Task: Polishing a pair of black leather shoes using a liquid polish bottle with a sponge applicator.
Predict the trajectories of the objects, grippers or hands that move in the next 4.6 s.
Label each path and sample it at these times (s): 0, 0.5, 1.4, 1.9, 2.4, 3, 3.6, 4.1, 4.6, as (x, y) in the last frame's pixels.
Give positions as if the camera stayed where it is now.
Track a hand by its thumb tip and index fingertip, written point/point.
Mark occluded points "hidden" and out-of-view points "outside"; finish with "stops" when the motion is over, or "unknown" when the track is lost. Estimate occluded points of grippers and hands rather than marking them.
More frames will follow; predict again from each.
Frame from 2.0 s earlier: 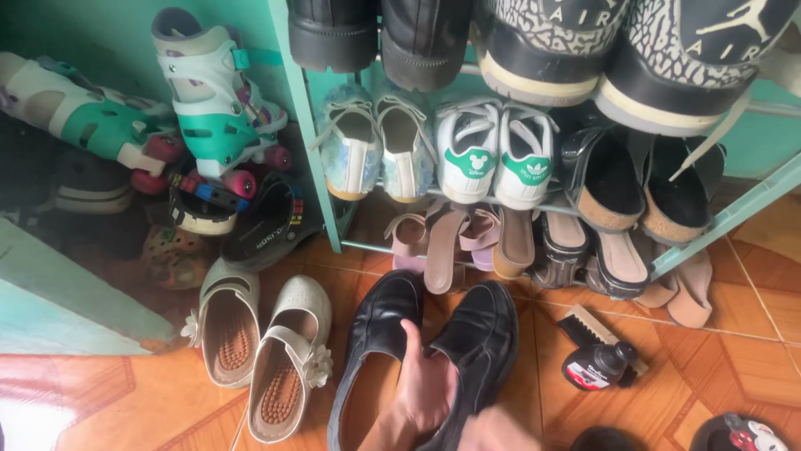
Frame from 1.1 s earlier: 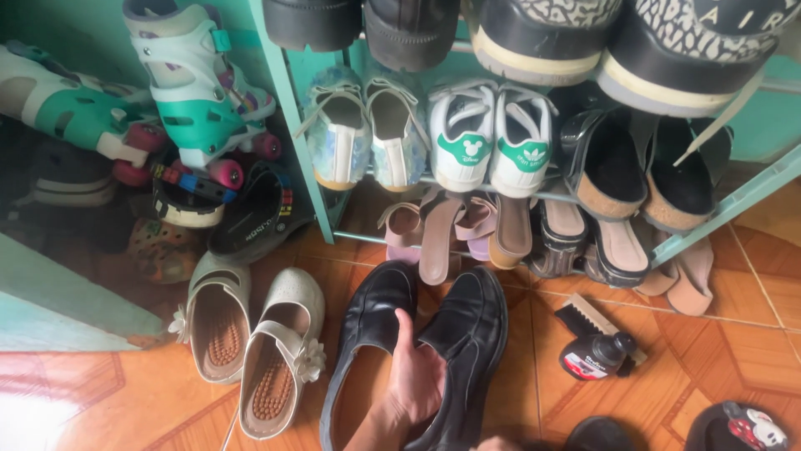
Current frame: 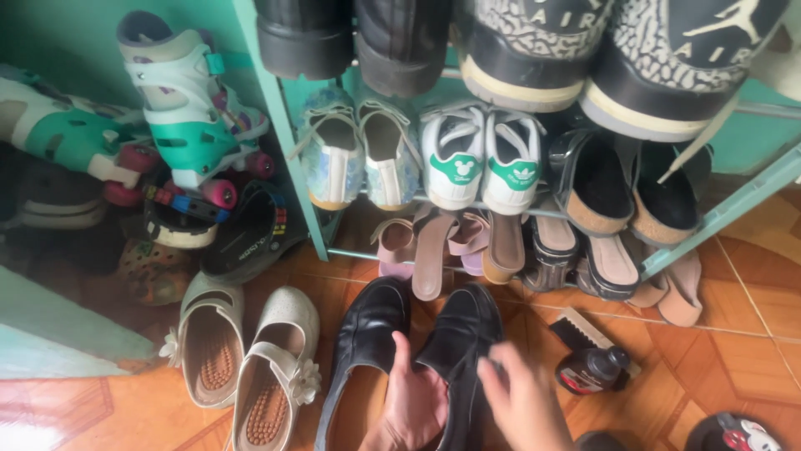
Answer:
black leather loafer: (461, 357) (457, 366) (470, 375) (479, 387) (474, 381) (477, 373) (459, 393) stops
black liquid polish bottle: (592, 368) (592, 368) (592, 368) (592, 368) (592, 368) (592, 368) (595, 368) (549, 364) (325, 377)
small black sponge applicator: (497, 372) (495, 384) (486, 306) (455, 321) (499, 335) (484, 322) stops
left hand: (395, 330)/(474, 344) (399, 352)/(472, 364) (484, 408)/(476, 387) (524, 428)/(496, 380) (520, 399)/(496, 357) (451, 364)/(470, 363) (522, 356)/(499, 368) (478, 326)/(457, 311) (331, 378)/(384, 361)
right hand: (485, 350)/(496, 345) (490, 372)/(497, 366) (486, 311)/(493, 307) (449, 354)/(450, 341) (492, 337)/(492, 319) (528, 332)/(536, 307) (599, 378)/(589, 346) (520, 332)/(523, 306) (457, 323)/(418, 298)

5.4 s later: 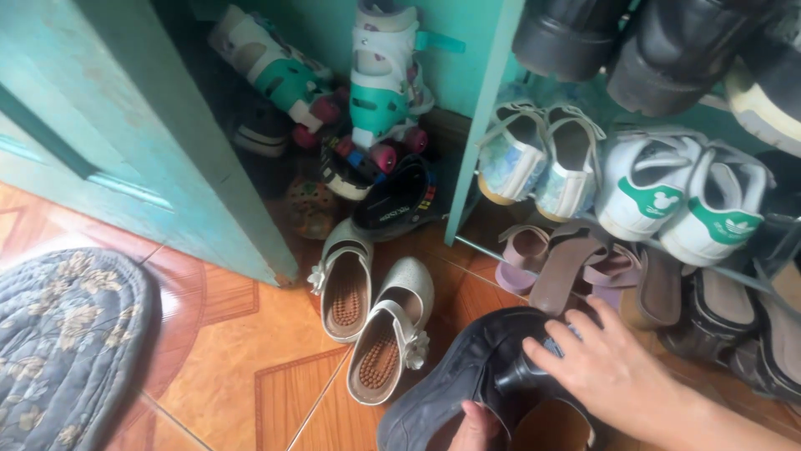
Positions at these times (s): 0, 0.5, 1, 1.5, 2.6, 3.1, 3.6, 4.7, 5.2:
black leather loafer: (461, 382) (462, 384) (479, 375) (481, 372) (475, 376) (480, 364) (478, 358) (490, 351) (502, 351)
black liquid polish bottle: (538, 360) (543, 361) (546, 359) (592, 308) (586, 304) (574, 315) (563, 326) (599, 307) (608, 293)
left hand: (481, 411)/(495, 383) (450, 394)/(511, 386) (425, 371)/(498, 363) (412, 367)/(493, 359) (440, 364)/(512, 374) (425, 362)/(490, 356) (421, 351)/(498, 353) (422, 347)/(510, 352) (417, 345)/(509, 341)
right hand: (562, 363)/(526, 332) (559, 376)/(521, 337) (571, 370)/(535, 334) (594, 327)/(551, 295) (561, 338)/(537, 295) (591, 325)/(554, 286) (566, 335)/(544, 313) (588, 317)/(559, 302) (598, 312)/(568, 299)

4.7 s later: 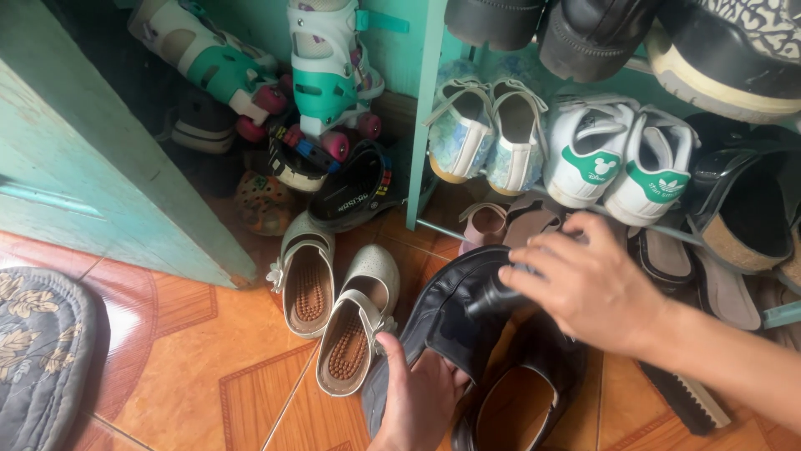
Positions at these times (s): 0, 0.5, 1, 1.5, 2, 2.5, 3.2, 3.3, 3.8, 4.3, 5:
black leather loafer: (451, 328) (462, 327) (461, 324) (459, 327) (457, 334) (456, 343) (448, 353) (444, 354) (448, 368) (436, 362) (439, 360)
black liquid polish bottle: (532, 273) (539, 260) (548, 283) (647, 357) (633, 392) stops
small black sponge applicator: hidden (573, 330) (573, 330) (573, 330) (573, 330) (574, 320) (489, 329) (478, 340) (477, 295) (461, 360) (457, 367)
left hand: (384, 332)/(471, 327) (379, 331)/(469, 316) (378, 330)/(468, 317) (372, 327)/(465, 316) (372, 332)/(467, 320) (395, 342)/(468, 337) (451, 365)/(489, 345) (466, 372)/(487, 347) (534, 442)/(517, 358) (549, 446)/(507, 355) outside/(518, 366)
right hand: (536, 285)/(507, 273) (544, 279)/(515, 270) (558, 291)/(536, 273) (644, 372)/(648, 340) (678, 316)/(656, 300) (576, 331)/(578, 321) (502, 314)/(507, 300) (488, 328)/(490, 316) (471, 327)/(471, 311) (480, 346)/(478, 328) (489, 365)/(473, 349)

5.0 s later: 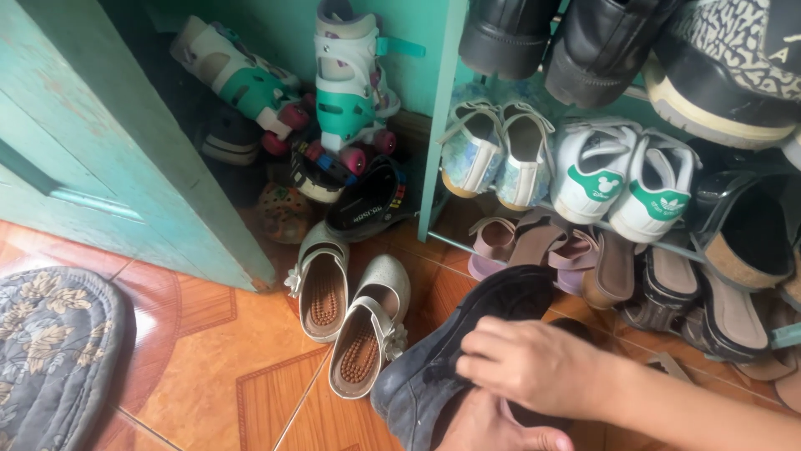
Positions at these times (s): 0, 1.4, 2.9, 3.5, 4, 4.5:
black leather loafer: (444, 363) (460, 341) (481, 332) (467, 343) (468, 337) (458, 327)
small black sponge applicator: (461, 363) (524, 307) (514, 338) (478, 311) (516, 279) (493, 331)
left hand: outside/(522, 372) (495, 410)/(495, 342) (391, 339)/(480, 326) (399, 353)/(472, 343) (371, 335)/(463, 331) (371, 315)/(461, 330)
right hand: (492, 365)/(477, 350) (523, 315)/(525, 300) (527, 329)/(532, 313) (501, 290)/(504, 282) (514, 284)/(520, 272) (488, 339)/(494, 325)

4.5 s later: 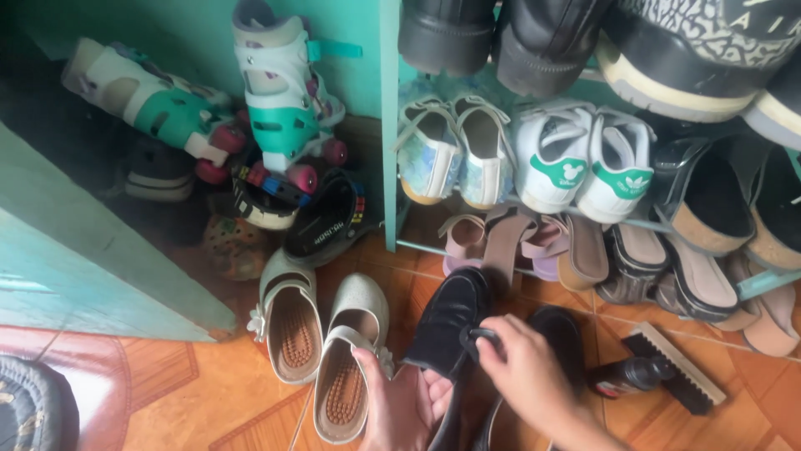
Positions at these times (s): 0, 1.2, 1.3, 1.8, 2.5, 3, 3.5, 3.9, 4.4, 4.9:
black leather loafer: (446, 345) (448, 341) (446, 340) (441, 346) (436, 360) (430, 370) (432, 374) (431, 374) (438, 368) (469, 371)
small black sponge applicator: (482, 340) (476, 368) (475, 361) (466, 376) (469, 366) (461, 423) (454, 355) (445, 357) (460, 381) (500, 338)
left hand: (352, 349)/(449, 346) (366, 336)/(451, 336) (366, 339)/(452, 340) (351, 333)/(438, 329) (407, 430)/(414, 417) (404, 435)/(415, 404) (400, 424)/(413, 420) (407, 426)/(419, 420) (415, 422)/(428, 417) (446, 342)/(466, 335)
right hand: (479, 353)/(483, 337) (479, 354)/(480, 336) (475, 361)/(476, 345) (469, 384)/(476, 373) (468, 374)/(475, 354) (462, 398)/(463, 381) (448, 369)/(446, 354) (445, 362)/(446, 347) (458, 388)/(453, 374) (495, 352)/(497, 333)

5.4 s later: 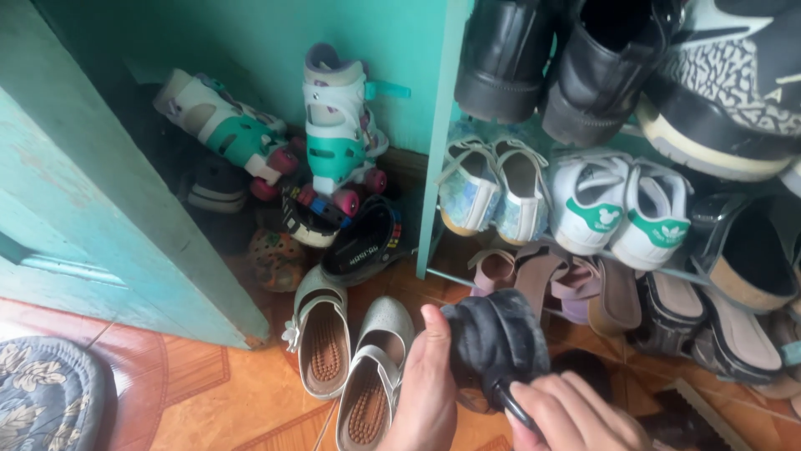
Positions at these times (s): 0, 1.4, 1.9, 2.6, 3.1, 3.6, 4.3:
black leather loafer: (493, 345) (460, 343) (497, 377) (487, 357) (468, 305) (467, 291) (470, 294)
small black sponge applicator: (511, 398) (496, 284) (522, 313) (516, 338) (495, 309) (481, 341) (501, 323)
left hand: (434, 305)/(490, 318) (390, 302)/(450, 304) (424, 313)/(478, 328) (448, 308)/(497, 329) (411, 291)/(470, 289) (372, 277)/(459, 267) (361, 288)/(448, 297)
right hand: (525, 394)/(531, 373) (490, 282)/(489, 277) (515, 326)/(506, 303) (514, 358)/(513, 333) (486, 332)/(498, 313) (482, 331)/(498, 316) (496, 325)/(512, 313)

